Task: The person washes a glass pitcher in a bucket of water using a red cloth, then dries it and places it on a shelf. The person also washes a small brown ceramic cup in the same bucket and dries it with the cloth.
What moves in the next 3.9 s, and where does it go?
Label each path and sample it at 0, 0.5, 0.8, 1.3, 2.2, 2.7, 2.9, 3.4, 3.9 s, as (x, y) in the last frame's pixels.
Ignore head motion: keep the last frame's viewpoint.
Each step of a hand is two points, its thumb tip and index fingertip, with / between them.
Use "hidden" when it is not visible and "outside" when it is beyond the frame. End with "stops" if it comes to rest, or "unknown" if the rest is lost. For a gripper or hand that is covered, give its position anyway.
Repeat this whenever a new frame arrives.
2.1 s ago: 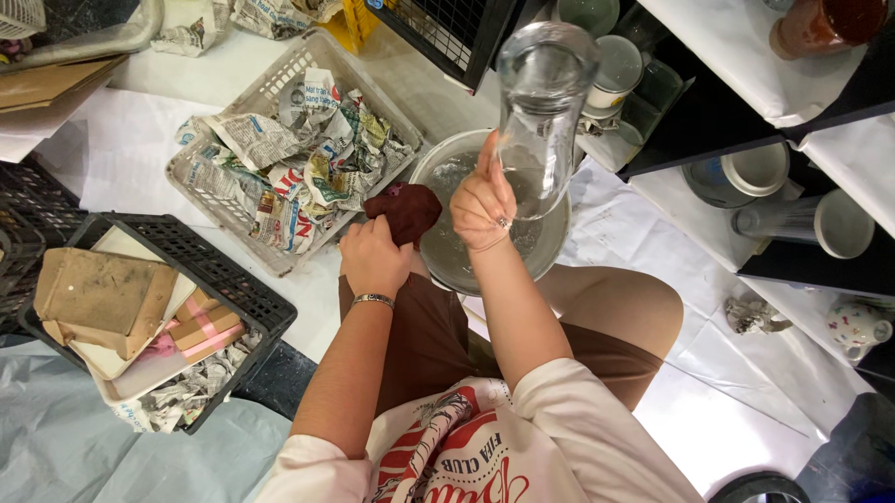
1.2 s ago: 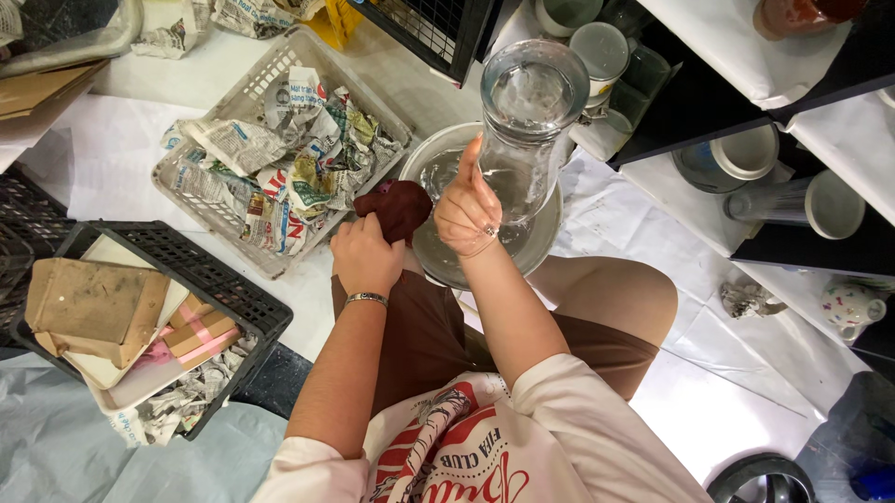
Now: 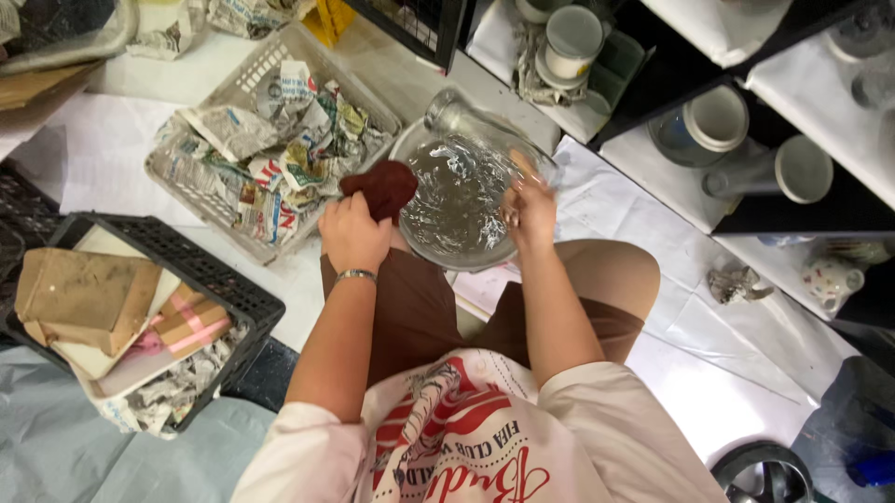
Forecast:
tall curved clear glass: (487, 137) (480, 148) (499, 101) (575, 62) (558, 63) (489, 162) (501, 153) (495, 191) (500, 207)
dark red cloth: (382, 187) (395, 193) (395, 195) (397, 192) (397, 192) (397, 190) (395, 190) (402, 205) (379, 209)
left hand: (384, 218)/(363, 196) (395, 222)/(375, 201) (397, 222)/(377, 202) (398, 222)/(379, 206) (399, 221)/(380, 202) (395, 219)/(371, 195) (395, 221)/(371, 195) (417, 217)/(388, 237) (379, 237)/(349, 205)
right hand: (515, 177)/(515, 152) (519, 185)/(511, 154) (541, 144)/(532, 125) (607, 69)/(616, 47) (588, 80)/(596, 70) (525, 180)/(531, 151) (527, 191)/(535, 160) (531, 207)/(528, 177) (543, 232)/(544, 201)

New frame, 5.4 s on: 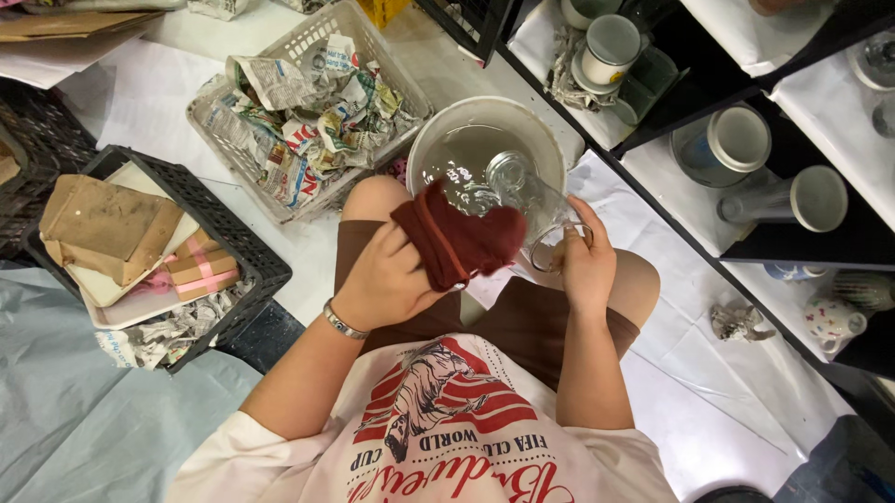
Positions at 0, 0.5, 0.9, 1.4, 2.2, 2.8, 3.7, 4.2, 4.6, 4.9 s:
tall curved clear glass: (534, 210) (537, 244) (533, 264) (461, 257) (425, 223) (465, 222) (564, 268) (552, 254) (505, 330) (544, 293)
dark red cloth: (459, 238) (491, 220) (483, 232) (403, 266) (407, 235) (449, 269) (477, 277) (506, 280) (560, 252) (492, 236)
left hand: (449, 286)/(459, 258) (476, 271)/(496, 243) (484, 257)/(499, 226) (477, 306)/(467, 234) (477, 270)/(452, 230) (478, 308)/(469, 232) (512, 344)/(516, 266) (528, 364)/(543, 293) (560, 305)/(568, 239) (515, 250)/(527, 208)
right hand: (568, 229)/(570, 201) (573, 242)/(562, 210) (569, 257)/(544, 225) (659, 240)/(638, 189) (450, 323)/(449, 319) (541, 292)/(549, 208) (538, 295)/(654, 241) (542, 267)/(618, 198) (570, 274)/(598, 205) (620, 313)/(610, 210)

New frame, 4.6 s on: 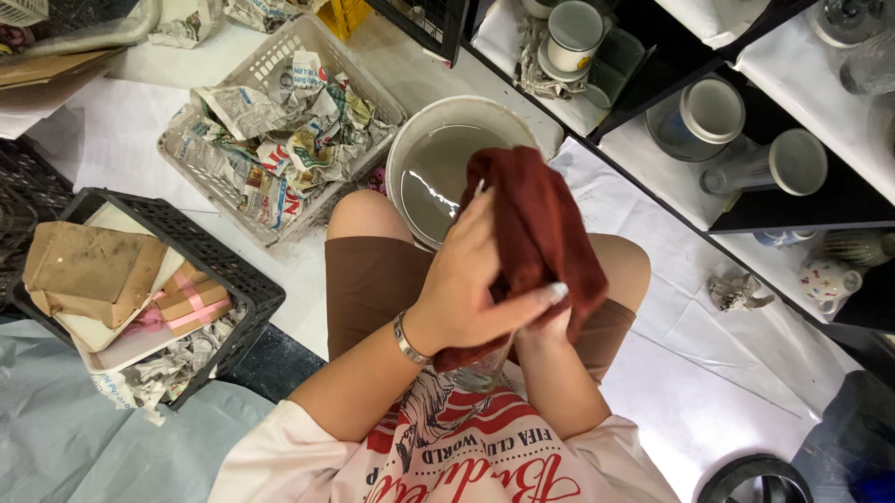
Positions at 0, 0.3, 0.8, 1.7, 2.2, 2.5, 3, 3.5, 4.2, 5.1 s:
tall curved clear glass: (492, 328) (529, 286) (532, 272) (532, 245) (487, 247) (486, 249) (509, 269) (504, 261) (501, 238) (474, 188)
dark red cloth: (534, 245) (468, 237) (455, 270) (452, 284) (465, 306) (464, 302) (514, 280) (518, 268) (535, 269) (677, 262)
left hand: (541, 298)/(541, 231) (493, 248)/(500, 204) (499, 230)/(511, 201) (497, 322)/(479, 230) (467, 319)/(480, 239) (459, 306)/(478, 239) (480, 310)/(474, 238) (445, 260)/(463, 243) (512, 326)/(449, 215) (435, 187)/(470, 156)
right hand: (551, 265)/(573, 191) (605, 298)/(585, 195) (617, 270)/(569, 174) (584, 281)/(609, 175) (531, 214)/(517, 197) (475, 258)/(467, 239) (545, 229)/(510, 207) (538, 212)/(475, 200) (548, 232)/(505, 204) (769, 278)/(725, 178)

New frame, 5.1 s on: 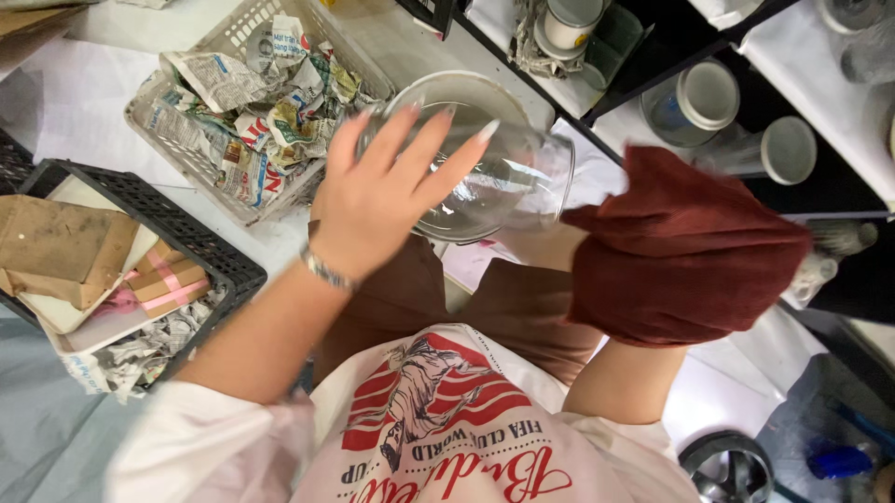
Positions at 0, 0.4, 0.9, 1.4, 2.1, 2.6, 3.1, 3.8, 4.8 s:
tall curved clear glass: (475, 170) (449, 65) (467, 96) (494, 191) (507, 238) (487, 244) (477, 239) (466, 232) (476, 248)
dark red cloth: (682, 251) (653, 256) (633, 254) (612, 237) (602, 229) (536, 263) (555, 266) (538, 254) (528, 271)
left hand: (434, 169)/(474, 136) (405, 64)/(516, 80) (463, 113)/(526, 86) (460, 212)/(496, 152) (472, 239)/(511, 204) (467, 236)/(513, 220) (378, 211)/(380, 111) (387, 192)/(366, 161) (471, 296)/(427, 168)
right hand: (774, 269)/(736, 166) (734, 284)/(702, 180) (676, 269)/(635, 168) (667, 278)/(633, 172) (624, 301)/(584, 189) (495, 313)/(498, 255) (496, 307)/(515, 249) (473, 264)/(544, 206) (504, 282)/(511, 207)

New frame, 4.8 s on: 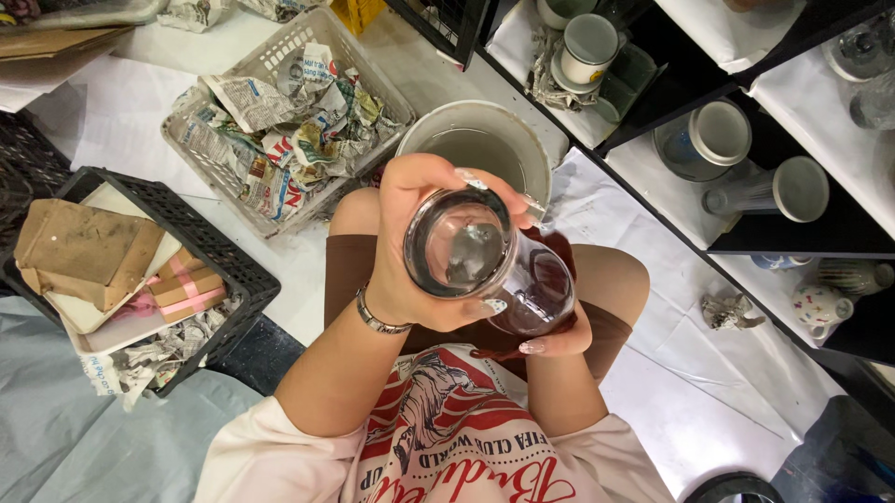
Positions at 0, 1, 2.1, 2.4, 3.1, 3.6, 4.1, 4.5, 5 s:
tall curved clear glass: (489, 263) (466, 268) (441, 231) (433, 227) (394, 227) (462, 227) (474, 241) (547, 300) (607, 313)
dark red cloth: (538, 286) (532, 313) (503, 260) (475, 283) (550, 255) (518, 298) (505, 290) (541, 214) (494, 269)
left hand: (488, 310)/(450, 184) (397, 232)/(379, 169) (357, 180)/(339, 177) (417, 207)/(365, 165) (287, 180)/(336, 165) (506, 253)/(454, 200) (381, 184)/(421, 179) (462, 221)/(505, 220) (482, 283)/(489, 252)
right hand: (515, 297)/(522, 223) (511, 378)/(489, 273) (467, 290)/(502, 230) (515, 234)/(488, 222) (584, 273)/(576, 246) (497, 320)/(526, 303) (498, 307)/(547, 217) (488, 313)/(543, 238) (594, 363)/(541, 281)

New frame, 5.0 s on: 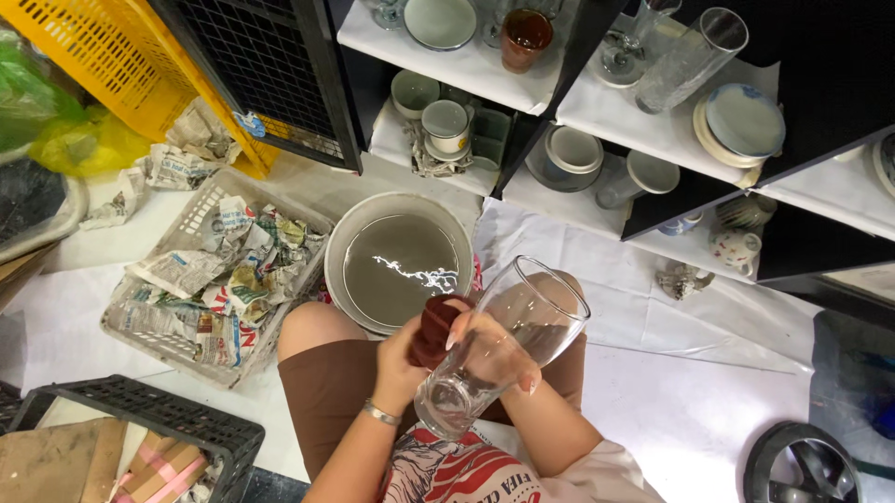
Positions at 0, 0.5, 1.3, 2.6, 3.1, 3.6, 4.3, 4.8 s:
tall curved clear glass: (503, 347) (716, 237) (851, 62) (748, 29) (722, 29) (674, 29) stops
dark red cloth: (441, 328) (291, 325) (306, 332) (312, 327) (316, 322) (317, 325) (325, 327) (325, 324)
straight etched clear glass: (689, 61) (689, 61) (689, 61) (689, 61) (678, 64) (627, 110) (669, 115) (694, 82)
left hand: (434, 346)/(430, 315) (275, 321)/(266, 299) (294, 331)/(284, 316) (299, 334)/(290, 319) (303, 330)/(294, 316) (306, 331)/(296, 318) (312, 332)/(303, 318) (314, 331)/(304, 318)
right hand: (525, 391)/(457, 334) (631, 267)/(672, 215) (743, 84)/(839, 49) (701, 62)/(794, 9) (660, 94)/(713, 58) (622, 126)/(677, 107) (641, 133)/(752, 100) (661, 104)/(763, 52)

